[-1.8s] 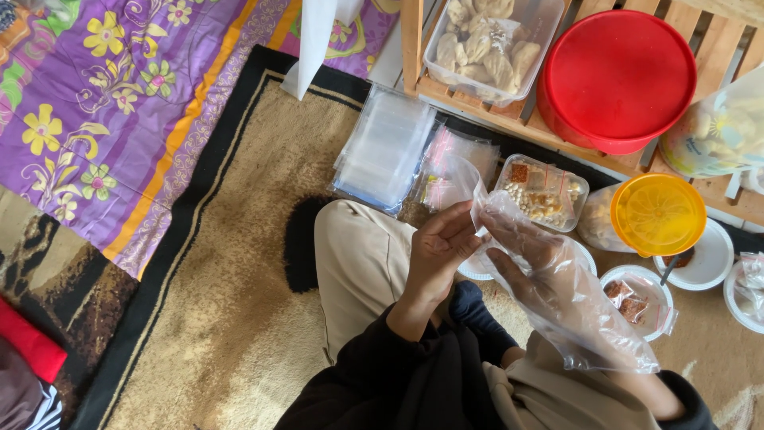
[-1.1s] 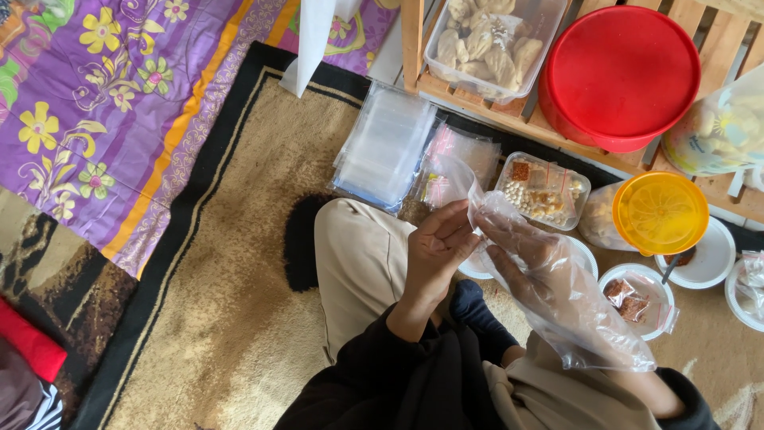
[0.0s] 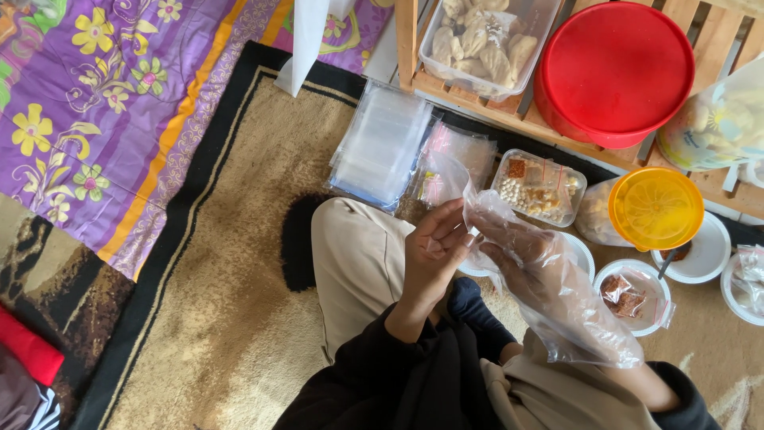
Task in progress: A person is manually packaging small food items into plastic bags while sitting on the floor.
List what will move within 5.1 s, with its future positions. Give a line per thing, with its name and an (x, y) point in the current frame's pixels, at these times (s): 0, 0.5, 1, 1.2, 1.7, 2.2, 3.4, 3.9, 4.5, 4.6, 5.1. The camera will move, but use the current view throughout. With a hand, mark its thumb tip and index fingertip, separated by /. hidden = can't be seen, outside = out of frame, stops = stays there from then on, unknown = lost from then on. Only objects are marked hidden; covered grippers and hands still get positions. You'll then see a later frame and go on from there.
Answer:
clear plastic bag: (460, 185) (450, 183) (451, 186) (447, 187) (460, 189) (463, 191) (473, 201) (481, 201) (449, 187) (452, 192) (478, 172)
left hand: (472, 239)/(460, 201) (465, 236)/(459, 202) (472, 239)/(464, 200) (469, 238)/(465, 203) (496, 263)/(479, 207) (485, 254)/(482, 205) (438, 234)/(449, 195) (457, 243)/(470, 206) (466, 245)/(490, 248) (474, 245)/(495, 252) (514, 250)/(527, 261)
right hand: (480, 244)/(469, 223) (485, 238)/(473, 208) (480, 242)/(465, 198) (473, 241)/(463, 200) (475, 238)/(470, 207) (487, 234)/(485, 199) (490, 218)/(491, 207) (491, 210)/(505, 213) (448, 221)/(439, 221) (452, 222)/(443, 221) (478, 217)/(467, 210)

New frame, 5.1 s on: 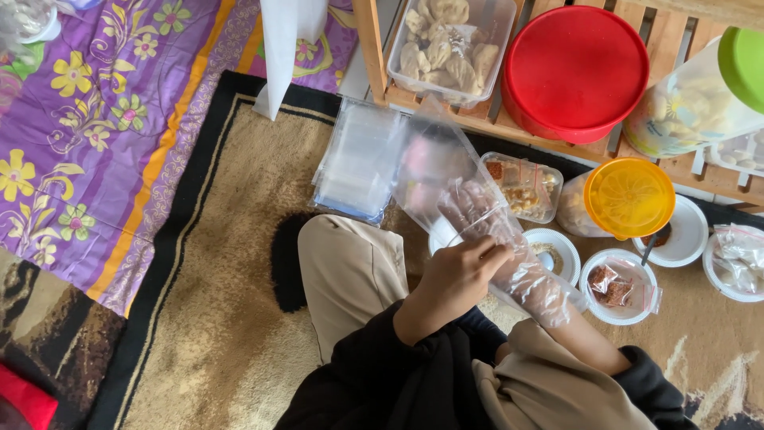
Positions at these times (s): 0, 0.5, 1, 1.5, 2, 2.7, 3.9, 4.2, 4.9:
clear plastic bag: (451, 179) (515, 221) (520, 236) (522, 233) (513, 238) (507, 240) (513, 248) (515, 241) (497, 250)
left hand: (491, 252)/(503, 261) (546, 325)/(558, 334) (454, 201)/(459, 176) (466, 200)/(468, 188) (463, 220)/(494, 163) (457, 226)/(493, 162) (469, 244)/(514, 182) (466, 210)/(492, 177) (435, 227)/(483, 173)
right hand: (459, 222)/(447, 217) (482, 210)/(469, 186) (496, 233)/(506, 172) (528, 209)/(494, 198) (491, 220)/(480, 181) (472, 219)/(459, 171) (469, 221)/(480, 175) (470, 222)/(481, 177) (461, 236)/(440, 208)

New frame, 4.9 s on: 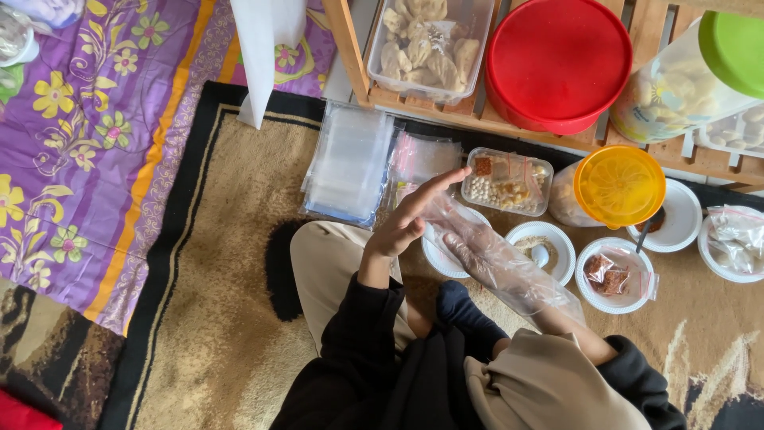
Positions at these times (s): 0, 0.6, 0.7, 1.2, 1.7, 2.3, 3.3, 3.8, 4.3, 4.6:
clear plastic bag: (483, 247) (482, 249) (487, 251) (500, 246) (505, 242) (496, 247) (462, 215) (428, 197) (395, 183) (392, 178)
left hand: (418, 228)/(465, 170) (452, 250)/(479, 180) (454, 248)/(483, 190) (431, 207)/(463, 166) (430, 206)/(468, 177) (418, 235)/(460, 170) (409, 218)/(429, 183) (346, 188)/(360, 141) (351, 223)/(365, 143) (391, 228)/(376, 156)
right hand: (447, 235)/(425, 208) (430, 244)/(424, 207) (427, 238)/(421, 201) (450, 233)/(444, 195) (468, 230)/(455, 198) (466, 221)/(445, 198) (477, 207)/(445, 189) (503, 209)/(445, 204) (449, 249)/(454, 193) (436, 238)/(438, 199)

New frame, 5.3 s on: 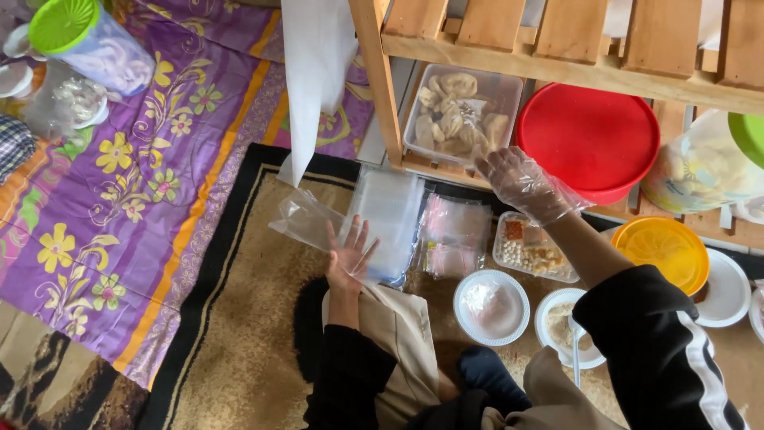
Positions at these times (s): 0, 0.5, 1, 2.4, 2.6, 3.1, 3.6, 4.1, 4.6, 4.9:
clear plastic bag: (320, 223) (329, 216) (332, 213) (335, 213) (335, 215) (334, 216) (359, 233) (402, 246) (468, 233) (451, 251)
clear square container lid: (462, 111) (520, 112) (577, 127) stops
pale oblong dumpling: hidden hidden hidden hidden hidden (479, 96) (430, 249) (457, 277) (481, 275) (457, 287)
left hand: (331, 251)/(325, 222) (340, 244)/(339, 211) (349, 244)/(346, 208) (344, 239)/(350, 209) (343, 240)/(348, 210) (342, 241)/(345, 212) (344, 243)/(360, 217) (429, 285)/(388, 211) (374, 250)/(356, 204) (371, 231)/(350, 203)
right hand: (494, 173)/(487, 170) (525, 159)/(532, 152) (543, 171)/(565, 170) (467, 132)/(469, 120) (465, 123)/(470, 115) (470, 108)/(475, 99) (445, 264)/(430, 252) (486, 292)/(454, 249) (508, 294)/(485, 249) (483, 311)/(470, 270)

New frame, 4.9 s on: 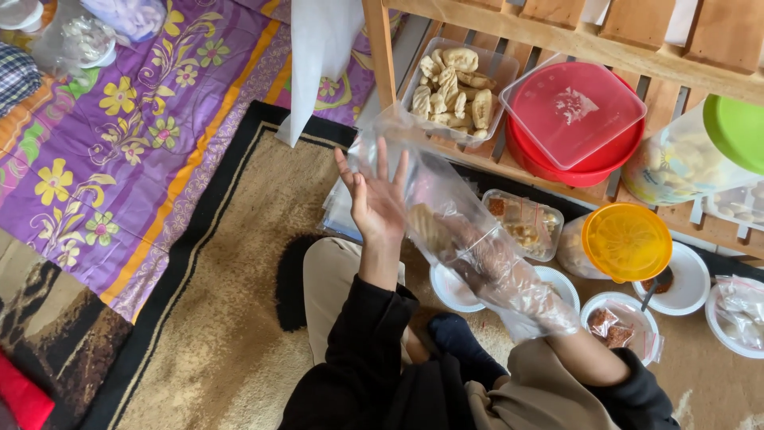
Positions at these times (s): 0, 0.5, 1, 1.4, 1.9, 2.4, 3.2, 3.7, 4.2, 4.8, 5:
clear plastic bag: (427, 197) (429, 199) (452, 214) (447, 216) (458, 240) (462, 232) (421, 193) (378, 147) (373, 145) (355, 154) (364, 153)
pale oblong dumpling: (427, 227) (430, 217) (408, 183) (401, 186) (419, 212) (418, 209) (393, 159) (364, 129) (367, 135) (354, 143) (365, 146)
left hand: (355, 173)/(339, 147) (364, 173)/(361, 157) (391, 183)/(383, 159) (381, 187)/(394, 165) (382, 189)/(397, 185) (374, 195)/(383, 195) (403, 203)/(401, 181) (401, 176)/(386, 167) (389, 165)/(377, 177) (373, 165)/(359, 175) (383, 166)/(367, 176)
right hand: (449, 252)/(441, 211) (455, 250)/(457, 231) (449, 249)/(439, 226) (438, 254)/(417, 228) (438, 267)/(416, 230) (466, 259)/(449, 225) (422, 255)/(409, 214) (404, 237)/(393, 195) (405, 205)/(388, 183) (462, 138)/(454, 130) (462, 102)/(453, 89)

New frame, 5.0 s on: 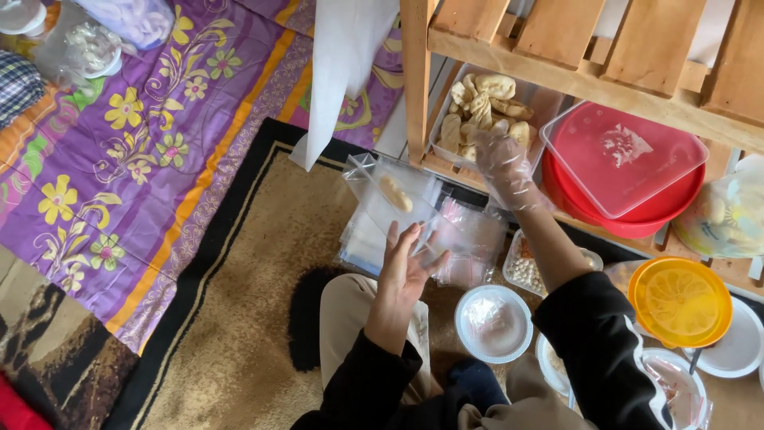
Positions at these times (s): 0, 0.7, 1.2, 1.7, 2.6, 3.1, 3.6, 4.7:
clear plastic bag: (394, 201) (417, 219) (501, 271) (529, 276) (568, 340) (568, 348) (566, 366) (562, 377)
pale oblong dumpling: (395, 193) (408, 207) (488, 253) (516, 257) (519, 321) (519, 326) (518, 346) (513, 333)
pale folded dumpling: (483, 134) (515, 256) (523, 303) (550, 320) (562, 345) (550, 342) (547, 352) (537, 347)
left hand: (417, 224)/(395, 222) (438, 229)/(417, 226) (558, 294)/(486, 266) (570, 344)/(494, 284) (469, 300)/(517, 273) (476, 319)/(518, 279) (471, 315)/(513, 283) (479, 324)/(501, 275)
right hand: (500, 138)/(491, 123) (532, 268)/(524, 269) (553, 327)/(550, 327) (559, 350)/(560, 327) (535, 333)/(508, 310) (601, 365)/(594, 363) (584, 399)/(549, 363) (594, 362)/(551, 315)

